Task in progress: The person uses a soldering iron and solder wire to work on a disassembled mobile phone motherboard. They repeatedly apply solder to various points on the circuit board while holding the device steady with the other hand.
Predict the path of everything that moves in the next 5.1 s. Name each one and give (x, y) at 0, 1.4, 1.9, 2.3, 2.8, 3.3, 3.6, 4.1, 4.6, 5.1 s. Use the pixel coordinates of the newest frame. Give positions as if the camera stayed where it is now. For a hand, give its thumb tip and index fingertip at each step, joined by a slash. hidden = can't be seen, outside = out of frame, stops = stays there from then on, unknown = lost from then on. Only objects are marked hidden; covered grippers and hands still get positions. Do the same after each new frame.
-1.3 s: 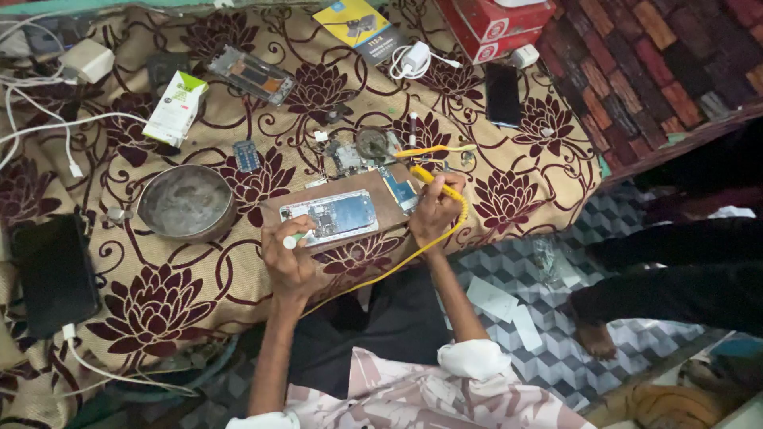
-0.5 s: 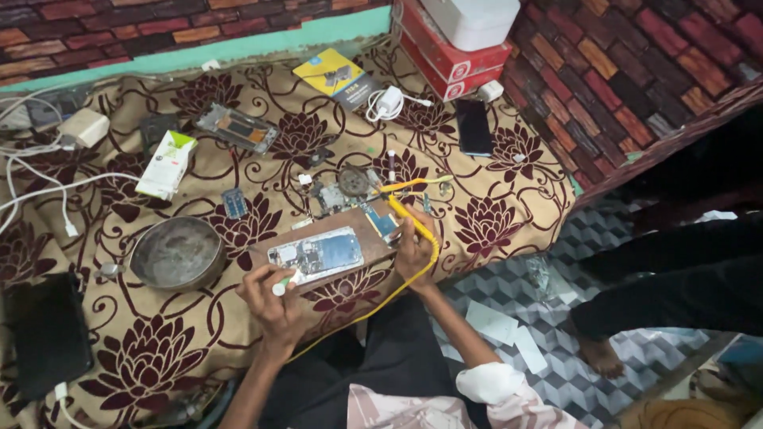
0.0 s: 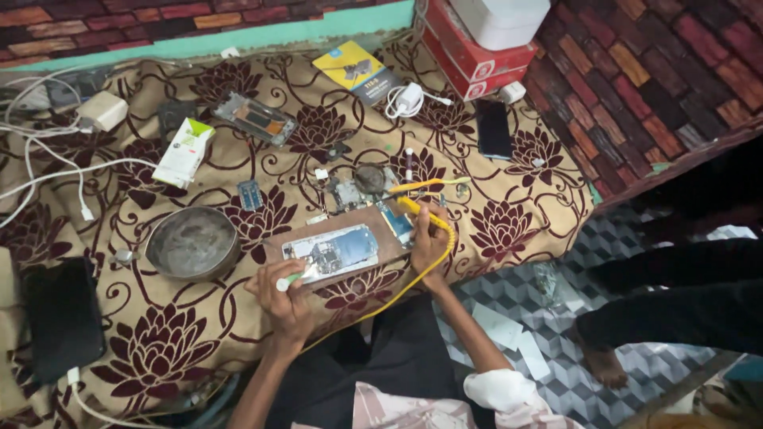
yellow soldering iron: (411, 205) (408, 203) (409, 201) (405, 205) (389, 191) (379, 195) (395, 197) (421, 199) (429, 231) (405, 244)
green screwdriver with white cap: (290, 280) (279, 280) (283, 283) (284, 281) (287, 285) (289, 285) (288, 285) (286, 280) (274, 278) (278, 282)
left hand: (300, 275)/(301, 268) (283, 273)/(288, 270) (287, 279)/(291, 274) (289, 277)/(292, 275) (295, 282)/(295, 277) (293, 281)/(294, 277) (293, 282)/(294, 274) (289, 279)/(294, 272) (280, 276)/(283, 277) (282, 281)/(288, 280)
right hand: (425, 209)/(419, 204) (421, 209)/(417, 202) (422, 209)/(417, 200) (417, 210)/(412, 205) (398, 185)/(400, 193) (388, 192)/(389, 199) (407, 198)/(405, 194) (426, 209)/(434, 194) (458, 223)/(443, 224) (427, 237)/(415, 238)

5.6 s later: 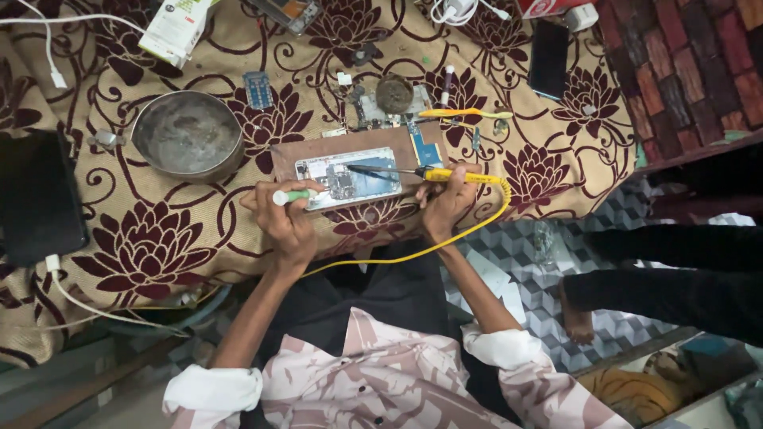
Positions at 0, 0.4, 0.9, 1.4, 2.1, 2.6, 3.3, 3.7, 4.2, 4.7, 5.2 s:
yellow soldering iron: (436, 174) (436, 169) (429, 152) (434, 167) (436, 170) (433, 174) (432, 174) stops
right hand: (461, 169)/(449, 170) (463, 154)/(453, 165) (453, 136)/(446, 144) (461, 155)/(451, 160) (464, 162)/(453, 166) (460, 167)/(446, 170) (458, 166)/(450, 172) (459, 170)/(448, 172) stops

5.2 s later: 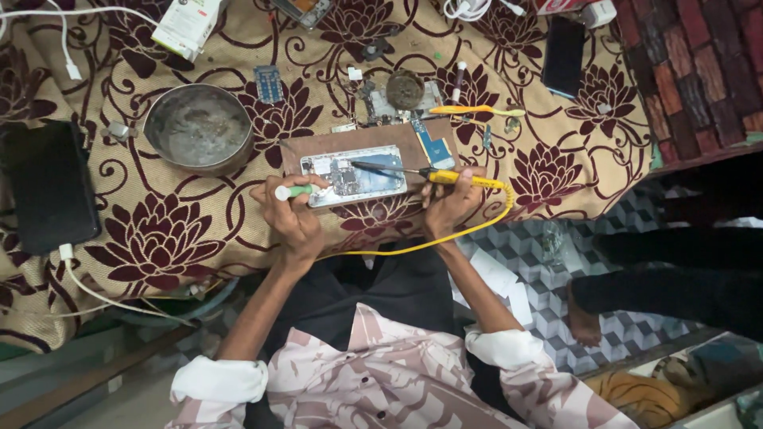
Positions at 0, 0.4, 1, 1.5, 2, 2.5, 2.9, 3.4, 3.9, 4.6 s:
yellow soldering iron: (441, 176) (443, 174) (441, 174) (438, 174) (434, 169) (410, 139) (410, 140) (422, 181) (425, 185) (514, 150)
green screwdriver with white cap: (297, 189) (298, 187) (297, 187) (296, 190) (297, 188) (299, 189) (301, 194) (301, 192) (301, 192) (391, 201)
left hand: (303, 195)/(307, 182) (305, 187)/(308, 183) (300, 185)/(307, 185) (301, 184)/(304, 185) (299, 186)/(304, 187) (303, 188)/(306, 189) (304, 191)/(307, 194) (306, 193)/(306, 186) (302, 193)/(306, 189) (383, 184)/(387, 178)
right hand: (471, 170)/(457, 173) (470, 169)/(457, 173) (469, 169)/(455, 173) (465, 168)/(453, 172) (460, 160)/(451, 164) (410, 127)/(415, 136) (402, 118)/(422, 139) (429, 184)/(432, 172) (448, 174)/(445, 186) (525, 155)/(524, 159)

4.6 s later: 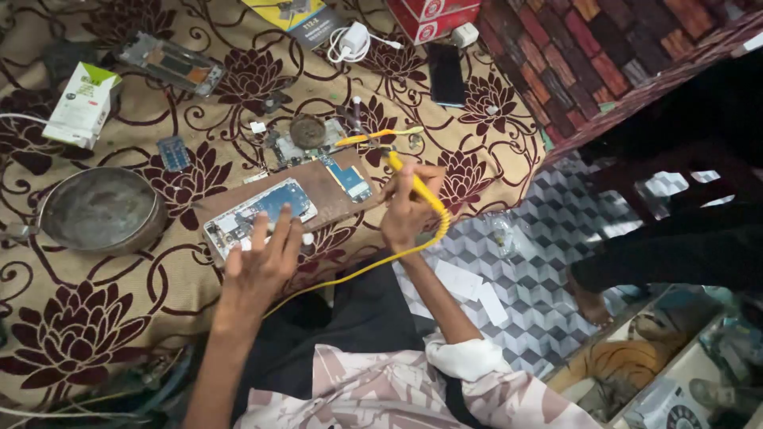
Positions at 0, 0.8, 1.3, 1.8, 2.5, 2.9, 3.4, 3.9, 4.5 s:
yellow soldering iron: (397, 164) (367, 160) (346, 143) (338, 144) (343, 146) (340, 148) (346, 149) (322, 195) (342, 181)
green screwdriver with white cap: (298, 238) (280, 285) (261, 273) (294, 268) (259, 248) (233, 263) (191, 252) (204, 255) (245, 293)
left hand: (287, 225)/(289, 219) (290, 281)/(287, 278) (276, 276)/(267, 272) (301, 260)/(302, 255) (263, 251)/(267, 237) (240, 255)/(235, 247) (194, 252)/(200, 239) (203, 256)/(213, 243) (255, 293)/(249, 286)
right hand: (407, 166)/(409, 170) (374, 162)/(377, 164) (350, 142)/(353, 146) (342, 138)/(347, 146) (346, 140)/(349, 149) (346, 138)/(350, 149) (360, 148)/(356, 147) (322, 206)/(325, 188) (345, 190)/(349, 178)

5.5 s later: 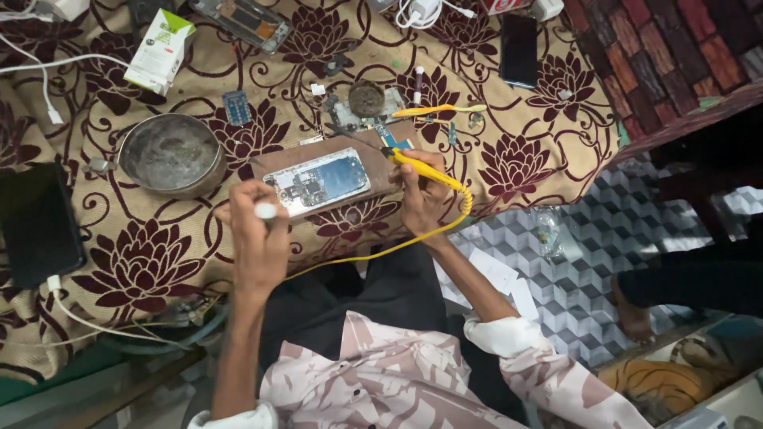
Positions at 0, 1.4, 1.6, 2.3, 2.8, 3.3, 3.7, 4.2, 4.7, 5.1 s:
yellow soldering iron: (403, 158) (399, 171) (396, 170) (398, 172) (394, 175) (396, 173) (397, 173) (398, 174) (396, 176) (377, 163)
green screwdriver with white cap: (265, 206) (249, 187) (251, 190) (248, 192) (242, 200) (250, 194) (252, 197) (249, 205) stops
left hand: (283, 197)/(269, 189) (258, 188)/(260, 171) (255, 192)/(261, 176) (248, 190)/(260, 176) (236, 199)/(246, 183) (250, 196)/(261, 183) (251, 198)/(265, 184) (248, 206)/(258, 181) stops
right hand: (407, 164)/(409, 152) (418, 160)/(406, 166) (416, 163)/(404, 166) (416, 165)/(406, 168) (412, 165)/(402, 169) (415, 163)/(405, 167) (415, 164)/(405, 168) (417, 163)/(406, 167) (412, 166)/(406, 172) (388, 152)/(390, 161)

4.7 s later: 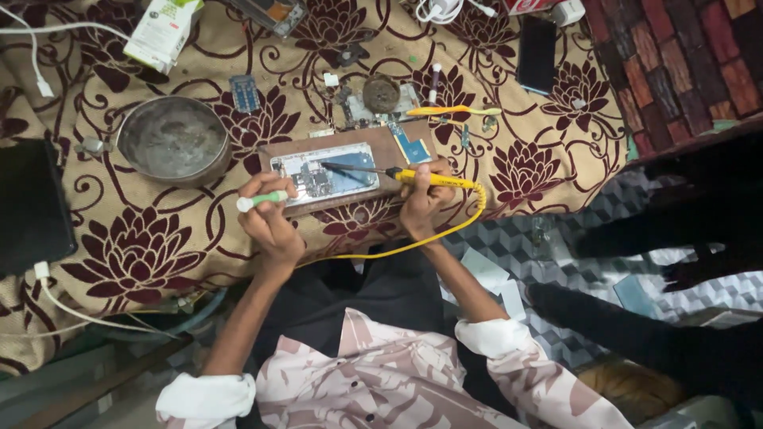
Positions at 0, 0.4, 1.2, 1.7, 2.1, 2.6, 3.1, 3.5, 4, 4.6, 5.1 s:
yellow soldering iron: (408, 176) (393, 163) (375, 126) (404, 141) (417, 164) (414, 169) (413, 168) (412, 169) (410, 170) (408, 170) (392, 166)
left hand: (261, 201)/(270, 172) (265, 200)/(276, 175) (266, 204)/(277, 180) (265, 202)/(278, 180) (265, 204)/(277, 182) (270, 206)/(280, 184) stops
right hand: (425, 167)/(418, 172) (405, 153)/(405, 162) (354, 117)/(354, 120) (424, 117)/(413, 132) (442, 150)/(426, 160) (436, 158)/(424, 163) (437, 158)/(423, 163) (436, 160)/(422, 164) (433, 159)/(422, 164) (427, 158)/(422, 166) (405, 152)/(408, 169)

